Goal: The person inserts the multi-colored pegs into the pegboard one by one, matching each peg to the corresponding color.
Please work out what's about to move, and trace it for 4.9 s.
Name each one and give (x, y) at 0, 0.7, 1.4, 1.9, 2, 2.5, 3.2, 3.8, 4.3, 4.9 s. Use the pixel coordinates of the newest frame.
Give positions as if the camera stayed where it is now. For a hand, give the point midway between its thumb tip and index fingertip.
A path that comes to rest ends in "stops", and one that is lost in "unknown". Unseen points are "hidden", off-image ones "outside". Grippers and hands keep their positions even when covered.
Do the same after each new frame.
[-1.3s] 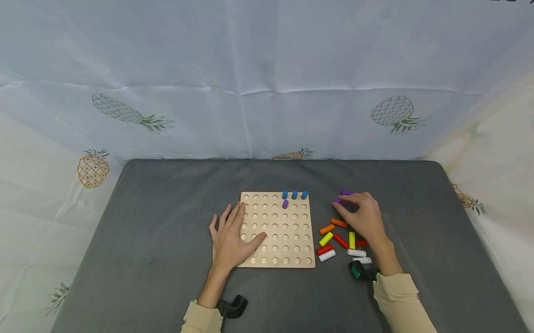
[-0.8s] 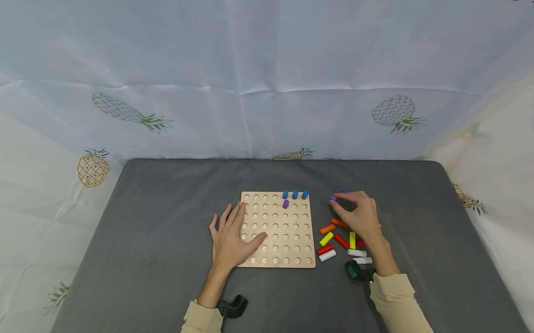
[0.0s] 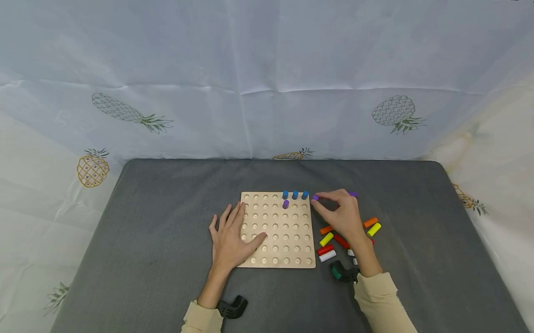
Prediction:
purple peg: (315, 198) (302, 201) (296, 203) stops
right hand: (315, 200) (300, 203) (295, 206) (295, 206) (295, 206) (296, 206) (319, 203) (337, 197) (346, 196) (348, 199)

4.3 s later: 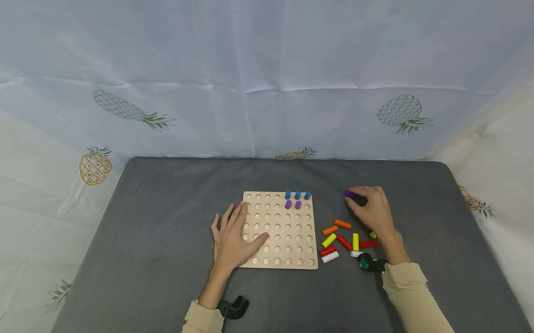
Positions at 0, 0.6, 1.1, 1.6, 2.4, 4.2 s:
purple peg: (352, 195) (352, 198) (348, 199) (338, 196) (322, 198) (308, 204)
right hand: (350, 197) (351, 200) (347, 200) (340, 198) (322, 201) (308, 207)

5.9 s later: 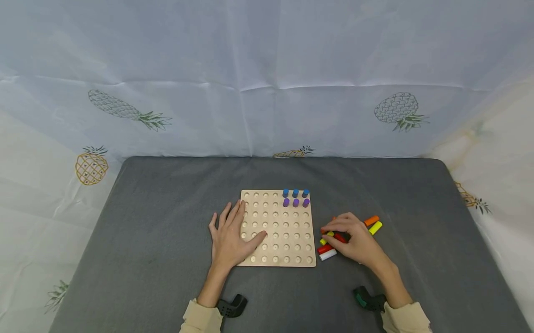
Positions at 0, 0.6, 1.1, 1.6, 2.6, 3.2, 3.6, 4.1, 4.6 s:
yellow peg: (326, 239) (325, 239) (326, 237) (326, 237) (320, 224) (312, 220) (306, 215) (296, 214) (287, 212)
right hand: (325, 238) (326, 243) (322, 242) (320, 240) (318, 229) (313, 225) (305, 221) (296, 218) (286, 216)

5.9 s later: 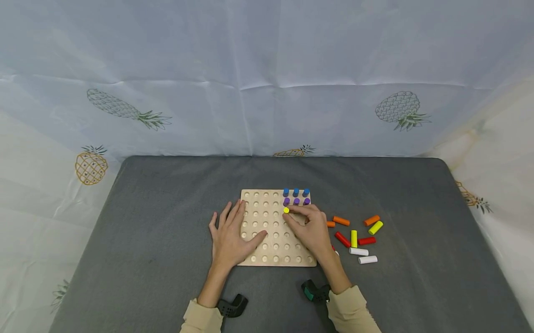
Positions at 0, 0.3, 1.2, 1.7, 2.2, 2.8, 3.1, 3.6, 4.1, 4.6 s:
yellow peg: (354, 239) (354, 239) (354, 239) (354, 239) (354, 239) (352, 233) (353, 234) (354, 235) (353, 228) (344, 222)
right hand: (284, 214) (288, 215) (320, 225) (343, 227) (356, 232) (354, 235) (353, 233) (352, 233) (354, 230) (344, 225)

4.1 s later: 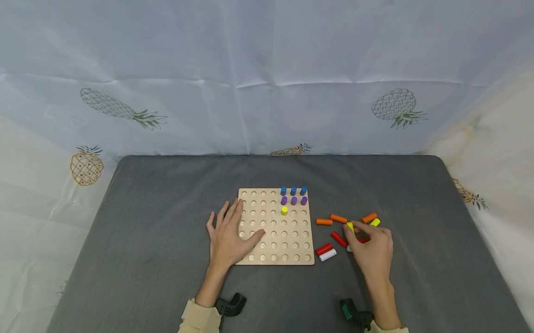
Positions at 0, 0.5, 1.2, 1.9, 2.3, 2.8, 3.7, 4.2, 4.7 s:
yellow peg: (350, 227) (341, 220) (327, 215) (315, 210) (306, 209) (298, 209) stops
right hand: (351, 228) (341, 223) (326, 218) (314, 214) (305, 212) (297, 212) stops

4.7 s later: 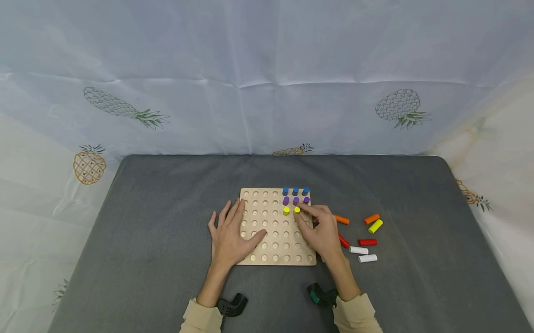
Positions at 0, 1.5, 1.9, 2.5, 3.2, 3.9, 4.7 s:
right hand: (297, 212) (358, 214) (374, 218) (382, 223) (380, 226) (379, 227) (374, 222)

